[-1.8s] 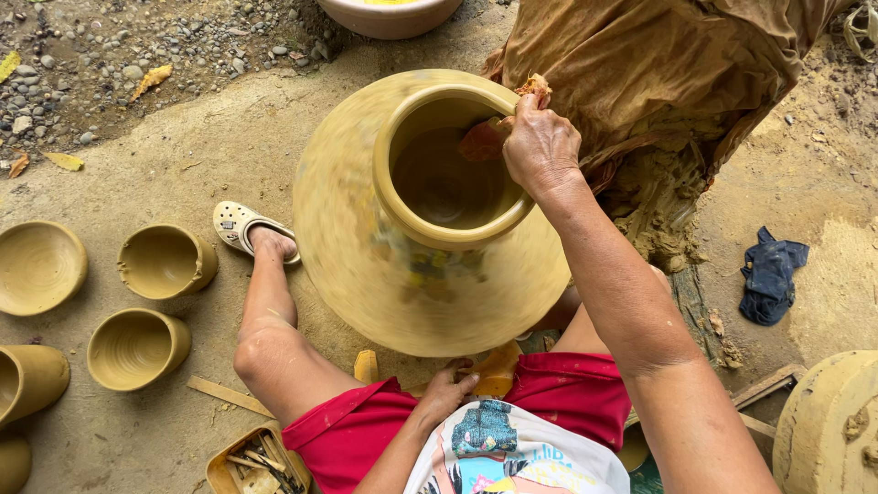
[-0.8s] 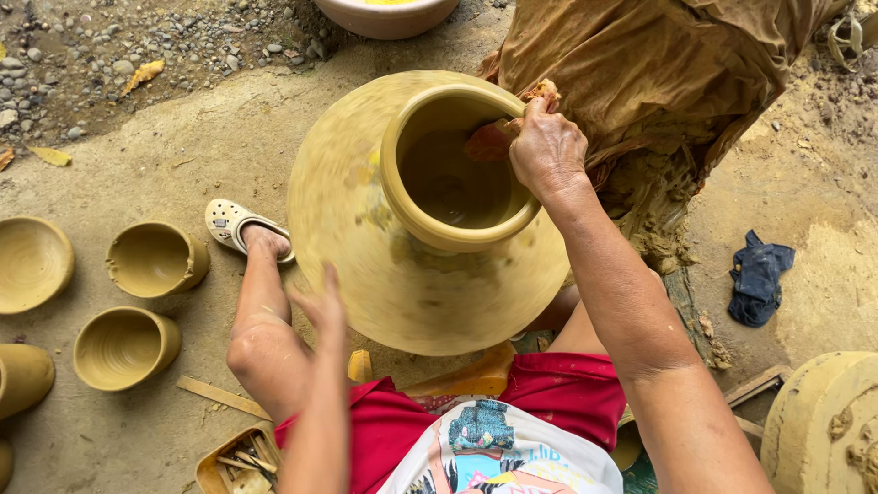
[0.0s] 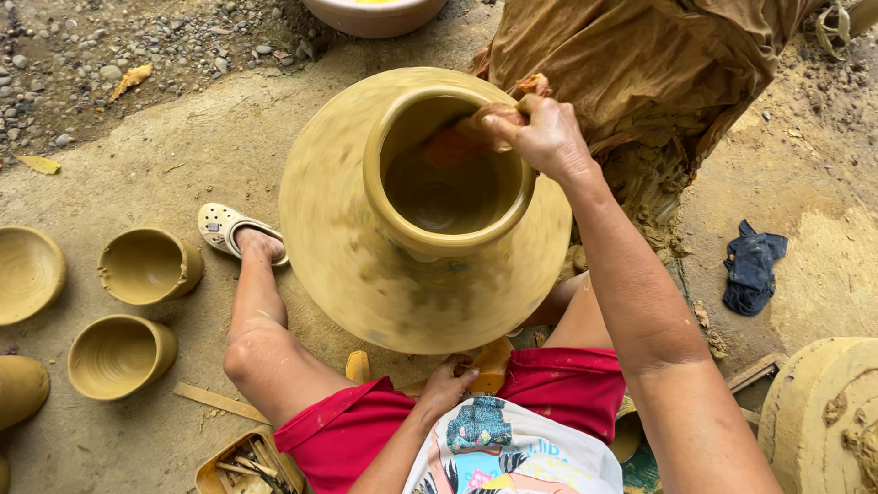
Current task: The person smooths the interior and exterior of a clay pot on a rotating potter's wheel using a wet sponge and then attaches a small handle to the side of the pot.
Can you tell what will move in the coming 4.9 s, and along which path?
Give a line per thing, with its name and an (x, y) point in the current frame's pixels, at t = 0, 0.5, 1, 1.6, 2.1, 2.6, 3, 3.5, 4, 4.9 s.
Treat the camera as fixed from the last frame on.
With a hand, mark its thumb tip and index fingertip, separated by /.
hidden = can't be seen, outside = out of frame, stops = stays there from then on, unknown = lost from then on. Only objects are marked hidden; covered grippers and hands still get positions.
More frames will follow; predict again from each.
wet orange cloth strip: (480, 129) (498, 138) (489, 144) (493, 146) (487, 144) (488, 139) (491, 136) (488, 134) (486, 132) (479, 126)
left hand: (476, 371)/(470, 360) (477, 371)/(471, 360) (478, 372)/(472, 360) (382, 272)/(389, 272) (460, 363)/(455, 358) (466, 369)/(461, 359) (464, 368)/(460, 358) (466, 370)/(464, 360) (472, 377)/(467, 361) (461, 374)/(461, 374)
right hand: (488, 121)/(514, 120) (508, 127)/(520, 118) (507, 135)/(518, 117) (516, 134)/(523, 120) (498, 131)/(513, 117) (502, 129)/(519, 119) (509, 125)/(525, 118) (508, 124)/(522, 115) (511, 121)/(524, 113) (513, 112)/(522, 112)

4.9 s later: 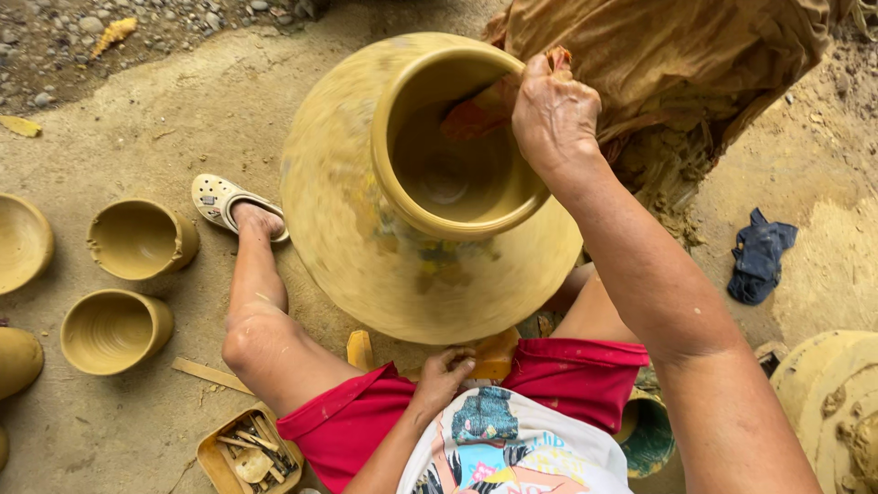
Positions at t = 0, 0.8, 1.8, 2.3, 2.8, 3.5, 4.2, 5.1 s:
round potter's wheel: (432, 189) (432, 189) (432, 189) (432, 189) (432, 189) (432, 189) (429, 178) (416, 178)
tall wet clay pot: (460, 147) (460, 145) (394, 124) (394, 124) (394, 124) (394, 124) (394, 124) (416, 135)
wet orange cloth strip: (499, 102) (501, 95) (680, 308) (772, 419) (623, 387) stops
left hand: (466, 358)/(465, 357) (477, 366)/(468, 346) (435, 380)/(430, 355) (437, 401)/(429, 378) (441, 389)/(434, 365) (459, 398)/(442, 370) (281, 244)/(290, 254) (592, 96)/(568, 157)
right hand: (537, 87)/(547, 87) (532, 82)/(549, 83) (698, 184)/(699, 177) (773, 394)/(766, 394) (630, 386)/(632, 384) (602, 406)/(606, 408) (848, 313)/(868, 309) (547, 181)/(563, 159)

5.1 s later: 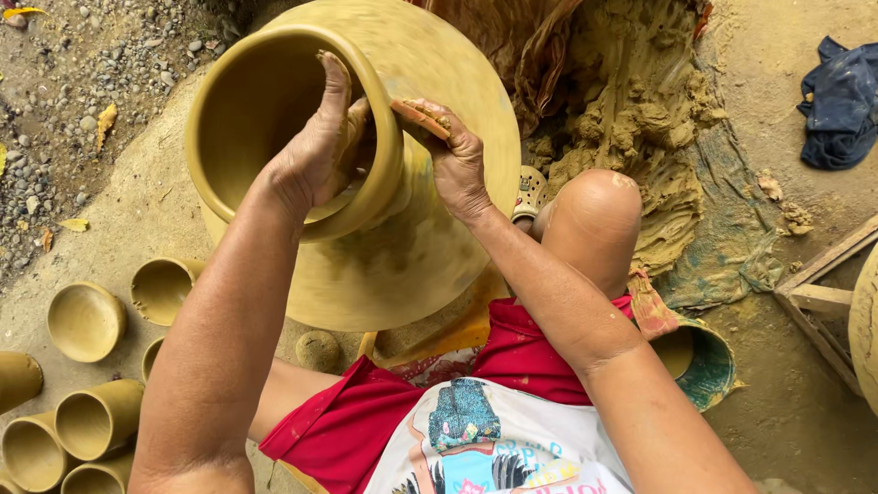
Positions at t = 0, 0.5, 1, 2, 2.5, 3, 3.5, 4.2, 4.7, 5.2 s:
tall wet clay pot: (299, 137) (290, 127) (287, 132) (287, 131) (288, 132) (298, 128) (320, 125) (309, 124) (289, 122) (287, 119)
flat orange scraper: (421, 121) (415, 126) (408, 132) (408, 124) (418, 126) (427, 129) (432, 130) (425, 118) (406, 126) (402, 127)
left hand: (322, 53)/(413, 100) (325, 49)/(404, 99) (325, 54)/(386, 111) (341, 55)/(393, 97) (347, 68)/(392, 117) (336, 60)/(400, 98) (102, 109)/(36, 113) (356, 279)/(346, 243) (330, 56)/(372, 83) (344, 52)/(383, 95)
right hand: (419, 130)/(414, 103) (415, 135)/(408, 111) (411, 138)/(402, 116) (408, 133)/(401, 107) (411, 136)/(408, 112) (421, 142)/(423, 114) (424, 145)/(421, 112) (422, 139)/(420, 103) (404, 139)/(397, 107) (400, 141)/(389, 110)

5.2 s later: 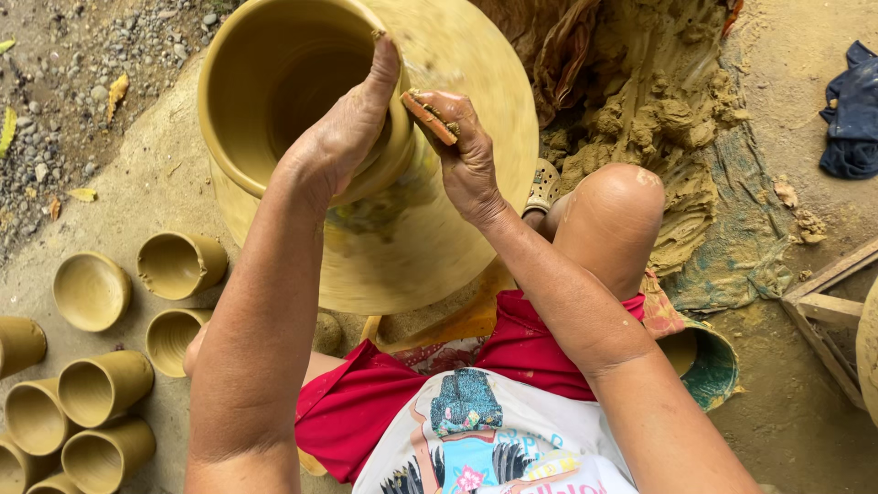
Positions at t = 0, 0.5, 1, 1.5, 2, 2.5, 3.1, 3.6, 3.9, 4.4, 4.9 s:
tall wet clay pot: (307, 102) (307, 106) (316, 108) (307, 114) (301, 121) (312, 115) (310, 122) (315, 125) (317, 123) (320, 119) (335, 123)
flat orange scraper: (429, 119) (427, 124) (427, 124) (429, 126) (439, 130) (453, 130) (450, 133) (452, 135) (455, 139) (458, 139) (451, 128)
left hand: (382, 40)/(411, 84) (385, 62)/(409, 87) (397, 59)/(413, 93) (402, 59)/(410, 119) (406, 69)/(394, 103) (421, 70)/(406, 110) (410, 67)/(407, 99) (412, 78)/(425, 119) (438, 78)/(416, 107) (442, 87)/(409, 110) (183, 139)/(129, 145)
right hand: (426, 133)/(419, 101) (426, 130)/(416, 103) (433, 130)/(418, 99) (425, 129)/(416, 103) (434, 133)/(429, 107) (440, 140)/(447, 103) (430, 151)/(443, 106) stops

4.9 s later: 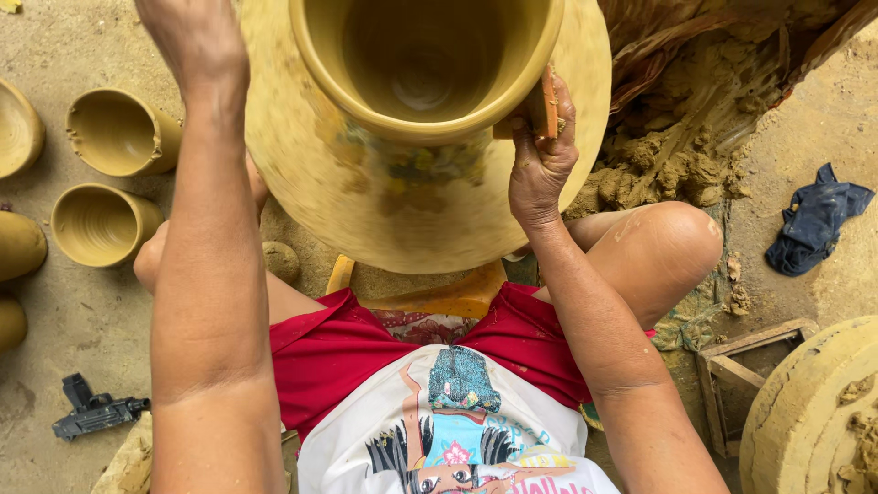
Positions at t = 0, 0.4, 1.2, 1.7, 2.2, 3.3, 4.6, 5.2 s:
tall wet clay pot: (427, 41) (431, 39) (443, 33) (424, 23) (423, 25) (426, 20) (434, 22) (439, 20)
flat orange scraper: (546, 104) (553, 97) (554, 102) (556, 87) (556, 92) (553, 94) (560, 93) (567, 86)
left hand: outside (381, 236)/(378, 243) (469, 290)/(465, 278) (463, 291)/(459, 277) (460, 289)/(457, 276) (464, 288)/(456, 270) (464, 290)/(456, 269) (514, 279)/(513, 237)
right hand: (515, 119)/(554, 78) (518, 113)/(561, 71) (528, 112)/(556, 78) (532, 100)/(570, 59) (540, 104)/(578, 63) (538, 99)/(555, 63) (546, 91)/(562, 62) (550, 89)/(575, 53)

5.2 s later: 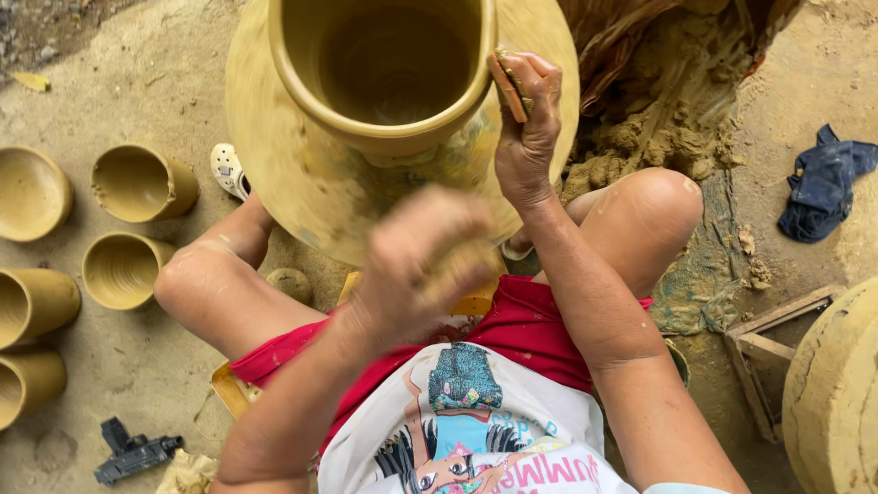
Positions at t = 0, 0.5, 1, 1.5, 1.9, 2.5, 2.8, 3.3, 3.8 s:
tall wet clay pot: (383, 52) (416, 41) (420, 35) (408, 42) (401, 42) (400, 40) (394, 42) stops
left hand: (476, 266)/(470, 229) outside/(471, 89) outside/(485, 72) (548, 13)/(483, 88) (554, 20)/(483, 89) (554, 21)/(484, 88) (552, 20)/(481, 89) (552, 25)/(496, 97) (555, 29)/(489, 95)
right hand: (496, 95)/(505, 59) (515, 100)/(528, 64) (511, 98)/(526, 62) (509, 98)/(519, 60) (504, 94)/(524, 61) (504, 99)/(526, 62) stops

